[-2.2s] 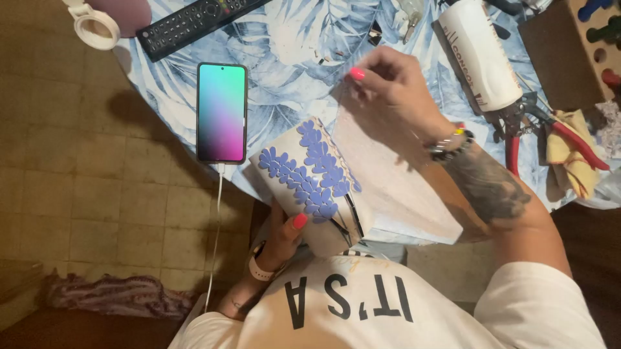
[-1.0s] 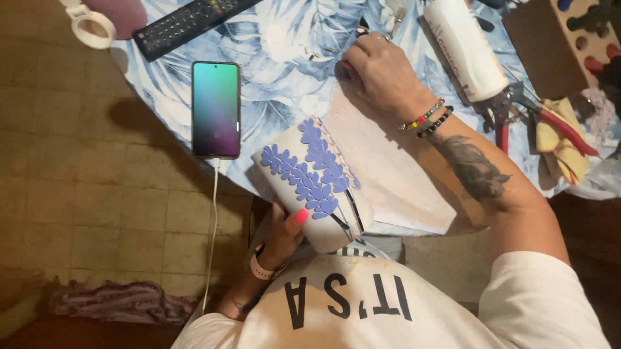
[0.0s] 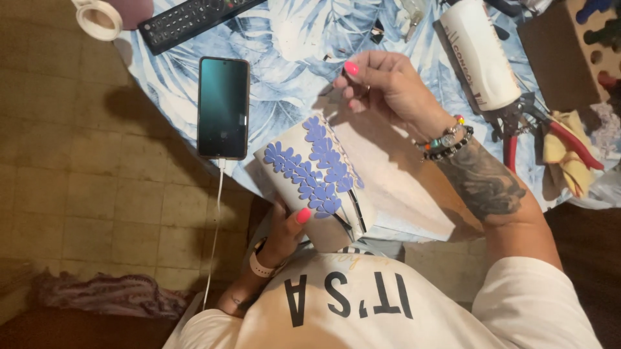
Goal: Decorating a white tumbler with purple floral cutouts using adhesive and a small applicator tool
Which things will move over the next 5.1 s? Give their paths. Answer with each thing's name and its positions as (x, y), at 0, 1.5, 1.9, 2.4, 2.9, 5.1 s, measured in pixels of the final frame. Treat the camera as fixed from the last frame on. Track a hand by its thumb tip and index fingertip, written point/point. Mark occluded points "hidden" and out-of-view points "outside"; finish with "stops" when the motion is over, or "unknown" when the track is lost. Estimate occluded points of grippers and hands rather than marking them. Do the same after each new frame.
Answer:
small thin black piece: (343, 71) (379, 118) (377, 118) (381, 120) hidden (385, 147)
left hand: (311, 211)/(302, 179) (326, 215)/(313, 182) (318, 214)/(312, 181) (329, 215)/(314, 178) (334, 215)/(319, 175) (277, 128)/(244, 86)
right hand: (350, 73)/(346, 76) (385, 127)/(380, 110) (384, 130)/(379, 109) (388, 130)/(380, 113) (397, 161)/(392, 116) unknown

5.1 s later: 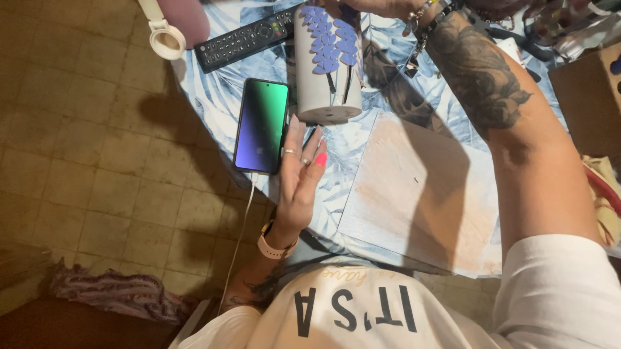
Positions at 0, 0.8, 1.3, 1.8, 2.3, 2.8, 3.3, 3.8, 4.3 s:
small thin black piece: (416, 180) (416, 180) (416, 180) (431, 200) (450, 225) (447, 240) (446, 247) (438, 246) hidden
left hand: (322, 160)/(292, 118) (321, 176)/(289, 132) (358, 214)/(351, 180) (410, 269)/(417, 244) (442, 260)/(445, 229) (449, 258)/(460, 246) (443, 257)/(450, 247) (438, 255)/(443, 248) (431, 274)/(431, 260)

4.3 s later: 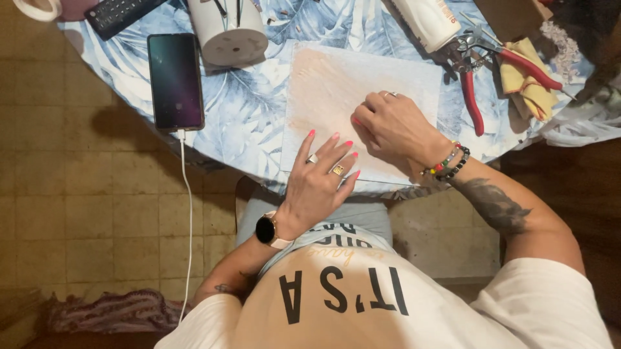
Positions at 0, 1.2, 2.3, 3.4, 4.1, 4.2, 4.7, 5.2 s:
small thin black piece: hidden hidden hidden (362, 109) (357, 120) (357, 119) (356, 124) (350, 126)
left hand: (360, 172)/(357, 158) (366, 206)/(360, 160) (361, 207)/(356, 159) (359, 119)/(362, 97) (354, 132)/(354, 122) (354, 131)/(355, 120) (350, 127)/(355, 125) (345, 130)/(351, 120)
right hand: (359, 123)/(366, 118) (376, 148)/(386, 145) (339, 97)/(348, 98) (366, 98)/(366, 125) (360, 103)/(355, 130) (361, 103)/(356, 127) (358, 112)/(353, 131) (352, 117)/(350, 133)

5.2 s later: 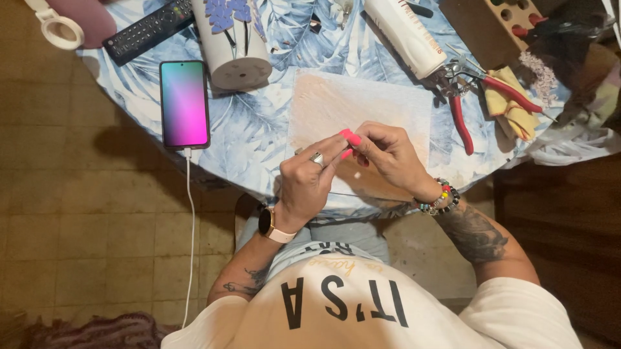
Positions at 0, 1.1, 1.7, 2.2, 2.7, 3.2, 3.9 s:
small thin black piece: (350, 146) hidden (344, 155) (345, 161) (344, 162) (342, 168) hidden
left hand: (347, 150)/(352, 140) (326, 153)/(325, 140) (343, 170)/(343, 148) (344, 168)/(350, 152) (339, 171)/(343, 159) (342, 171)/(343, 162) (350, 216)/(353, 201)
right hand: (352, 138)/(351, 153) (345, 181)/(351, 173) (349, 151)/(340, 155) (344, 155)/(344, 163) (352, 152)/(347, 172) (343, 161)/(344, 176) (350, 177)/(359, 175)

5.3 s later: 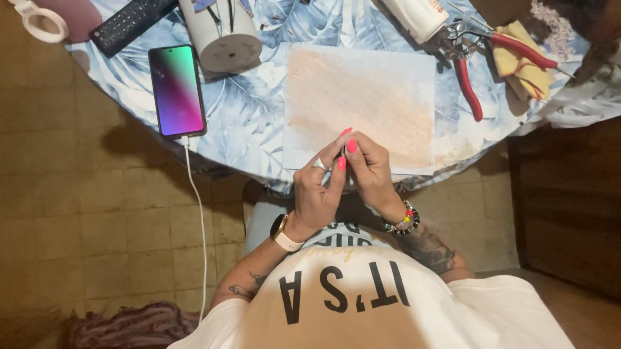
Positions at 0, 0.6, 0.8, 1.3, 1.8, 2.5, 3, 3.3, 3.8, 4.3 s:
left hand: (342, 160)/(348, 133) (345, 159)/(351, 134) (346, 158)/(350, 132) (345, 162)/(351, 139) (344, 165)/(351, 141) (344, 158)/(349, 147) (344, 187)/(347, 177) (344, 189)/(347, 176) (345, 191)/(347, 177) (336, 190)/(342, 176)
right hand: (348, 142)/(336, 159) (335, 153)/(343, 166) (334, 161)/(340, 167) (349, 167)/(344, 174) (348, 145)/(342, 167) (352, 148)/(345, 169) (341, 141)/(344, 144) (315, 148)/(320, 148) (312, 152)/(320, 151) (365, 155)/(365, 152)

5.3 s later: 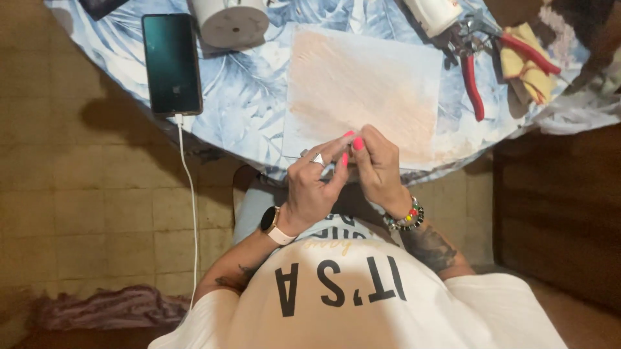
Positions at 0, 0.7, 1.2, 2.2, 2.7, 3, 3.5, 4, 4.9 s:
small thin black piece: hidden hidden (347, 151) hidden hidden hidden hidden (356, 132) (321, 118)
left hand: (345, 159)/(351, 140) (346, 154)/(352, 139) (341, 157)/(344, 149) (341, 182)/(342, 166) (340, 183)/(342, 167) (340, 182)/(346, 164) (340, 181)/(344, 164) (355, 151)/(356, 131) (320, 125)/(321, 115)
right hand: (355, 143)/(352, 156) (353, 143)/(351, 156) (351, 146)/(350, 163) (384, 150)/(386, 147) (329, 148)/(333, 143) (379, 151)/(380, 145) (385, 149)/(384, 146) (363, 126)/(352, 146) (330, 111)/(326, 133)

